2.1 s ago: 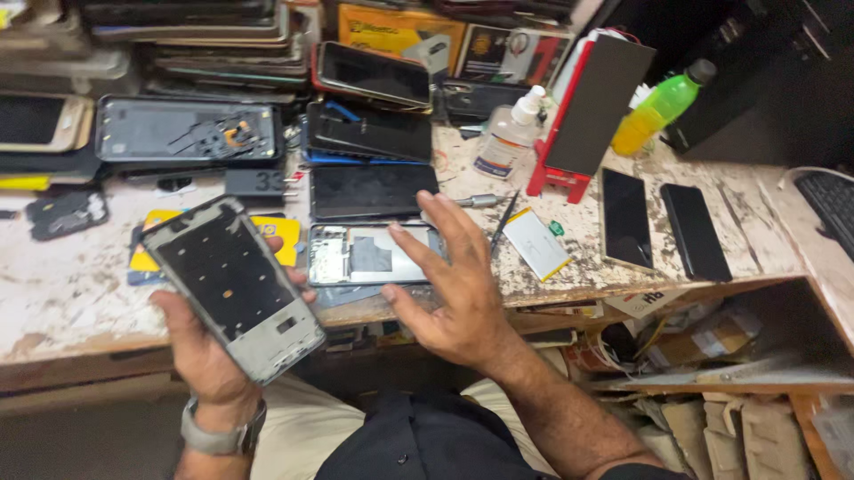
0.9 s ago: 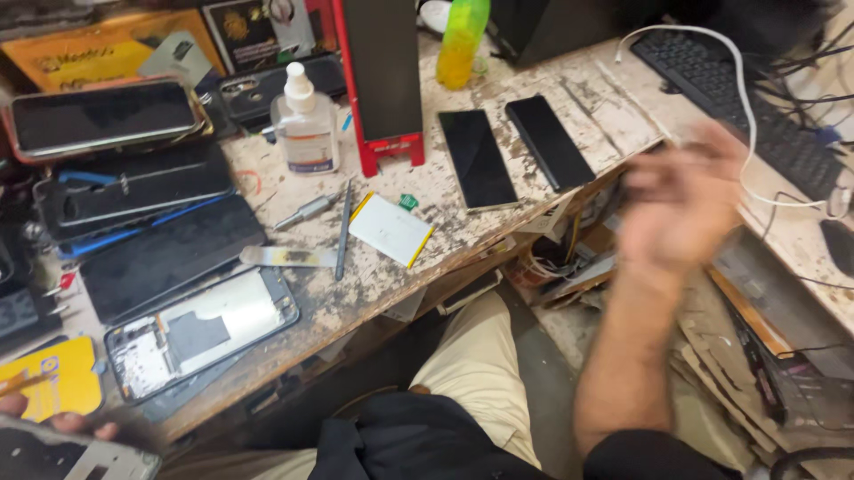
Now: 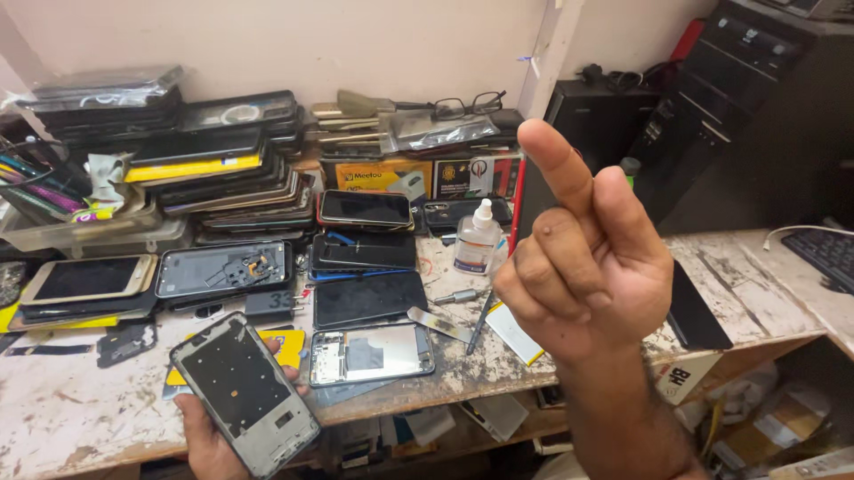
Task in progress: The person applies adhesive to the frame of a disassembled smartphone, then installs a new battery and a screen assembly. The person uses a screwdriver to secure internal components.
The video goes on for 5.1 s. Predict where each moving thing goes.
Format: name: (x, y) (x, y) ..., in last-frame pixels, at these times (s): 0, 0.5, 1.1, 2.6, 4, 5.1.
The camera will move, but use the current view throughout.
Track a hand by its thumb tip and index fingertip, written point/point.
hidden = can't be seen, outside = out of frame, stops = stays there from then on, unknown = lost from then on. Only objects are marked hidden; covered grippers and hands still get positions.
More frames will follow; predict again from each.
grey and black smartphone frame: (244, 393) (239, 360) (236, 367) (246, 374) (252, 377) (242, 373)
left hand: (172, 396)/(234, 336) (165, 361)/(241, 304) (164, 368)/(234, 310) (171, 369)/(242, 319) (181, 356)/(256, 321) (164, 364)/(247, 320)
right hand: (621, 168)/(531, 123) (518, 181)/(463, 165) (494, 187)/(453, 177) (370, 371)/(352, 370) (252, 471)/(246, 473) unknown

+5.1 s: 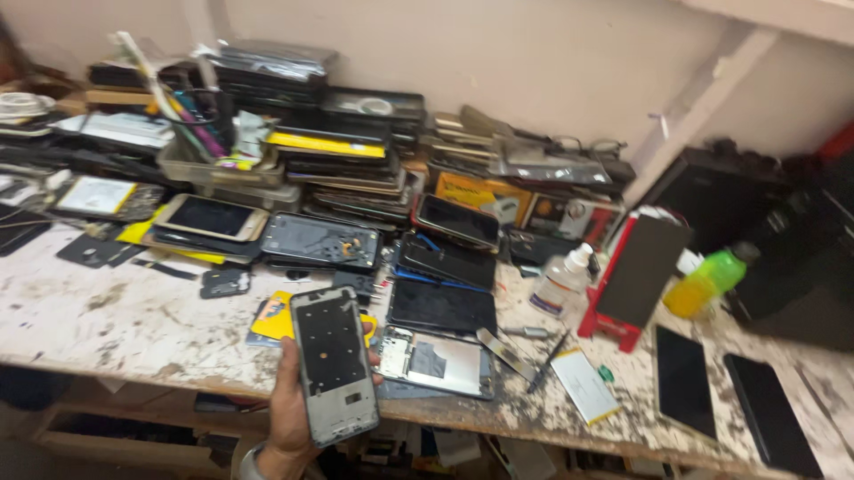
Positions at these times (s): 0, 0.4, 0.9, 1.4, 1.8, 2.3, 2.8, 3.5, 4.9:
grey and black smartphone frame: (334, 364) (320, 345) (331, 344) (334, 348) (261, 336) (246, 342) (233, 350) (306, 305) (429, 397)
yellow glue tube with blue nozzle: (237, 163) (237, 163) (237, 163) (237, 163) (237, 163) (221, 125) (246, 132) (285, 118) (502, 363)
left hand: (275, 339)/(346, 316) (264, 331)/(333, 301) (276, 325)/(348, 298) (276, 330)/(352, 301) (197, 337)/(287, 292) (179, 337)/(268, 295) (180, 333)/(260, 292) (322, 348)/(287, 265) (388, 374)/(455, 375)

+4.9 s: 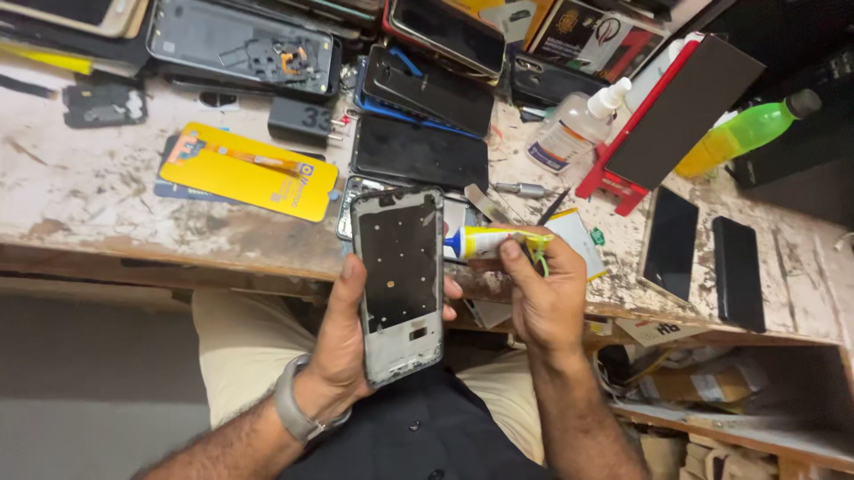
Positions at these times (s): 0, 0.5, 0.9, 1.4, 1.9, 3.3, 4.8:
grey and black smartphone frame: (399, 285) (381, 284) (380, 287) (326, 270) (388, 292) (407, 302) (407, 305)
yellow glue tube with blue nozzle: (491, 243) (480, 243) (484, 248) (539, 238) (498, 253) (407, 274) (390, 289)
left hand: (343, 257)/(431, 256) (323, 258)/(417, 238) (321, 257)/(415, 244) (255, 258)/(353, 203) (311, 256)/(419, 240) (344, 271)/(416, 247) (345, 269)/(415, 253)
right hand: (506, 243)/(498, 231) (502, 248)/(496, 240) (511, 246)/(502, 241) (559, 241)/(556, 235) (515, 260)/(522, 241) (429, 266)/(446, 250) (416, 279)/(430, 264)

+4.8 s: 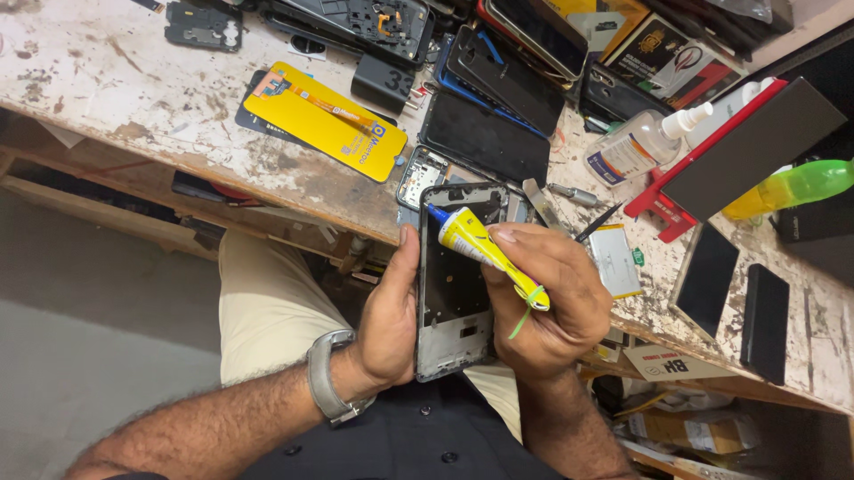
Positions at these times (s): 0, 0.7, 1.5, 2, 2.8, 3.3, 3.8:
grey and black smartphone frame: (458, 283) (451, 274) (449, 271) (451, 269) (447, 255) (443, 249) (439, 246)
yellow glue tube with blue nozzle: (486, 251) (472, 263) (470, 263) (469, 274) (463, 282) (458, 289) (453, 303)
left hand: (405, 234)/(476, 233) (397, 217)/(467, 216) (396, 212)/(466, 207) (393, 214)/(457, 205) (387, 209)/(448, 196) (384, 203)/(448, 194) (377, 198)/(441, 187)
right hand: (484, 256)/(505, 243) (472, 268)/(489, 254) (472, 268)/(488, 254) (469, 280)/(485, 264) (462, 288)/(478, 271) (456, 293)/(469, 279) (451, 309)/(465, 292)

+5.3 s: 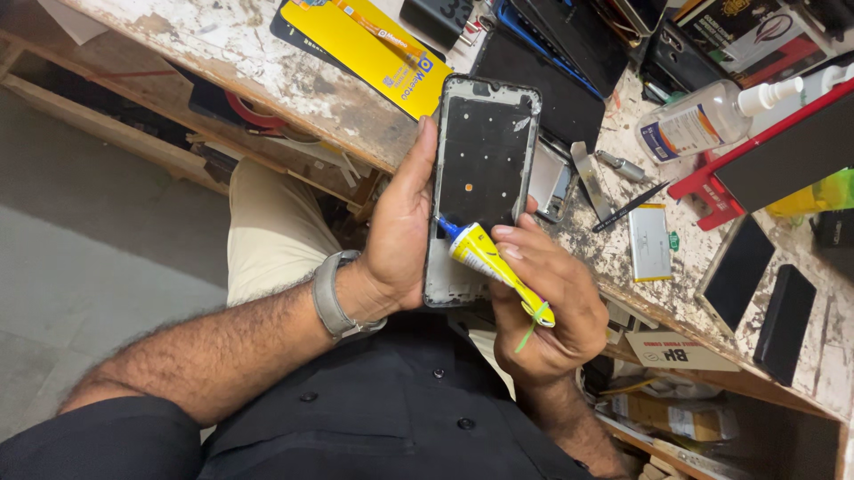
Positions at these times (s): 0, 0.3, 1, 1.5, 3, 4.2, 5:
grey and black smartphone frame: (480, 191) (482, 189) (480, 184) (477, 182) (467, 172) (457, 151) (448, 139)
yellow glue tube with blue nozzle: (494, 265) (489, 271) (490, 274) (487, 280) (479, 301) (477, 314) (485, 316)
left hand: (419, 124)/(515, 149) (420, 123)/(514, 146) (415, 118)/(513, 141) (413, 114)/(512, 137) (403, 102)/(503, 126) (383, 85)/(487, 110) (345, 98)/(479, 129)
right hand: (490, 274)/(510, 257) (487, 275)/(506, 260) (487, 281)/(505, 265) (487, 287)/(503, 272) (476, 306)/(495, 290) (474, 318)/(489, 301) (482, 321)/(498, 301)

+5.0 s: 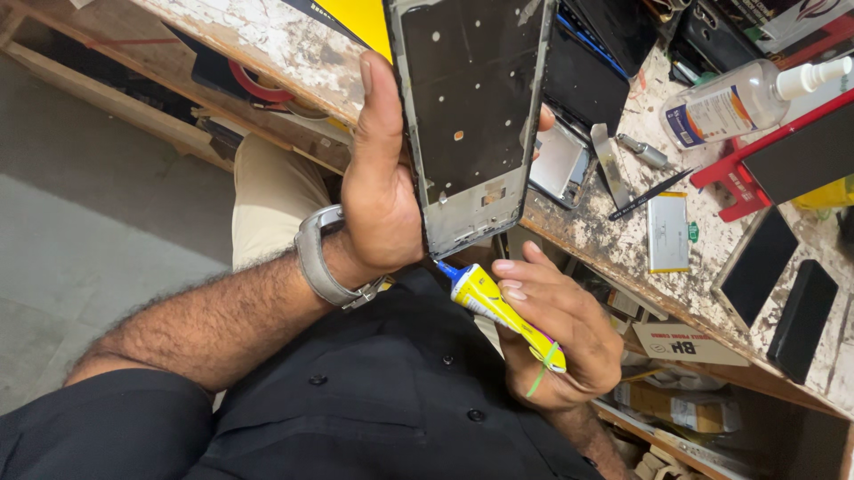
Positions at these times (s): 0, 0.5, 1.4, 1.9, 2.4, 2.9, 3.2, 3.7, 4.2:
grey and black smartphone frame: (470, 117) (464, 114) (460, 114) (461, 114) (459, 116) (485, 188) (506, 217) (508, 222) (512, 224)
yellow glue tube with blue nozzle: (498, 308) (506, 303) (532, 292) (555, 286) (570, 279) (659, 265) (653, 202) (635, 195) (649, 197)
left hand: (360, 67)/(503, 108) (351, 65)/(497, 101) (345, 63)/(492, 100) (348, 62)/(496, 103) (350, 62)/(496, 105) (407, 99)/(541, 112) (446, 127)/(559, 168) (452, 133)/(563, 189) (451, 137)/(565, 195)
right hand: (495, 312)/(512, 293) (503, 305)/(519, 288) (532, 298)/(552, 280) (552, 285)/(571, 275) (568, 278)/(587, 267) (646, 266)/(667, 258) (647, 210)/(695, 198) (621, 199)/(674, 184) (634, 201)/(683, 185)

